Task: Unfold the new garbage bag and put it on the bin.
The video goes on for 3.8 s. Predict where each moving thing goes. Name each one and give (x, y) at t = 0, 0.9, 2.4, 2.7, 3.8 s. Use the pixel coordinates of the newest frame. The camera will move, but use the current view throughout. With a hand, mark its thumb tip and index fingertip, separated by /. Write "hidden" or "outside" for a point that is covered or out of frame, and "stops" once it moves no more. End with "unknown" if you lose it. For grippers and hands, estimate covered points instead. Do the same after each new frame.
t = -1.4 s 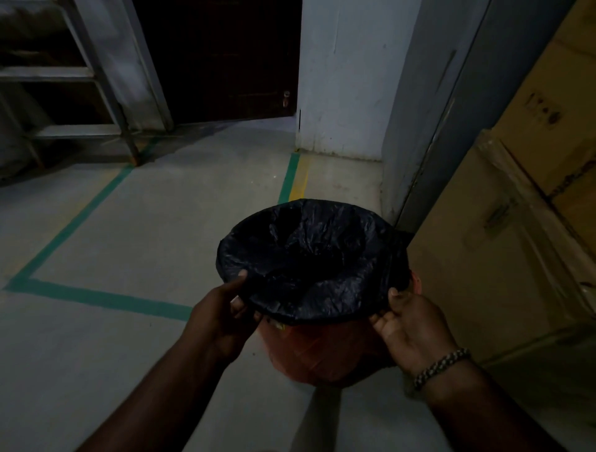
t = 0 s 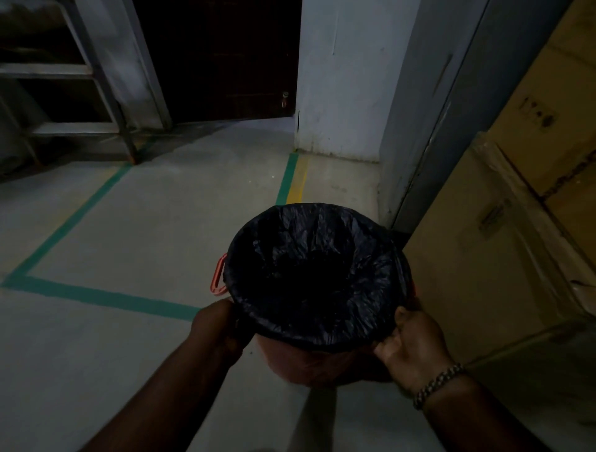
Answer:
black garbage bag: (317, 276) (323, 281) (302, 327) stops
left hand: (245, 311)/(245, 299) (251, 298)/(257, 293) (224, 324)/(218, 337) (209, 323)/(200, 321) (295, 337)/(291, 294)
right hand: (393, 308)/(384, 292) (393, 312)/(387, 304) (401, 320)/(380, 327) (397, 317)/(378, 319) (329, 329)/(326, 276)

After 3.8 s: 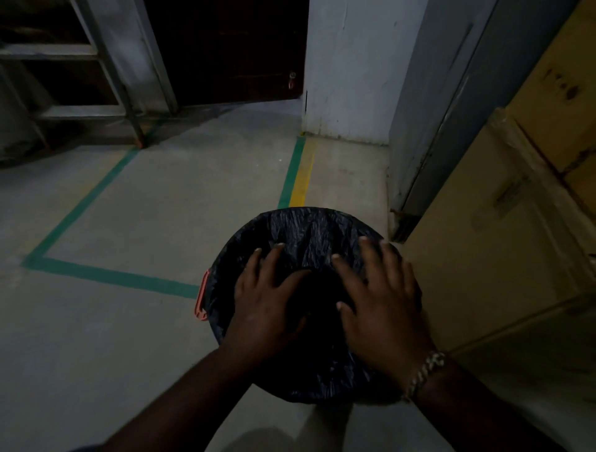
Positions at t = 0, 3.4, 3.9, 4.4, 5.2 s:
black garbage bag: (314, 303) hidden hidden (304, 294) (307, 301)

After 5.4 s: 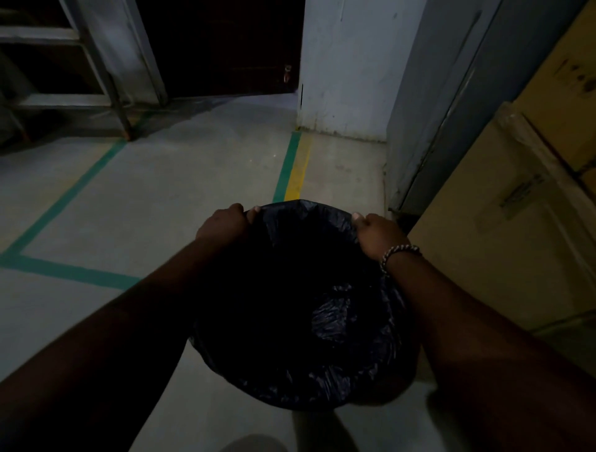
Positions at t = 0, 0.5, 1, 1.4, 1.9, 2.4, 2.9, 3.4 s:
black garbage bag: (300, 304) (299, 299) (302, 270) (303, 271) (305, 266) stops
left hand: (257, 208)/(239, 222) (219, 251)/(210, 247) (217, 235)/(214, 227) (263, 276)/(246, 244) (336, 362)/(321, 337) (309, 358)/(315, 338) (271, 290)/(257, 280) (259, 273)/(242, 237)
right hand: (356, 213)/(365, 231) (375, 259)/(388, 238) (378, 254)/(394, 237) (354, 280)/(389, 248) (336, 332)/(326, 319) (346, 347)/(337, 334) (374, 296)/(375, 265) (357, 274)/(376, 235)

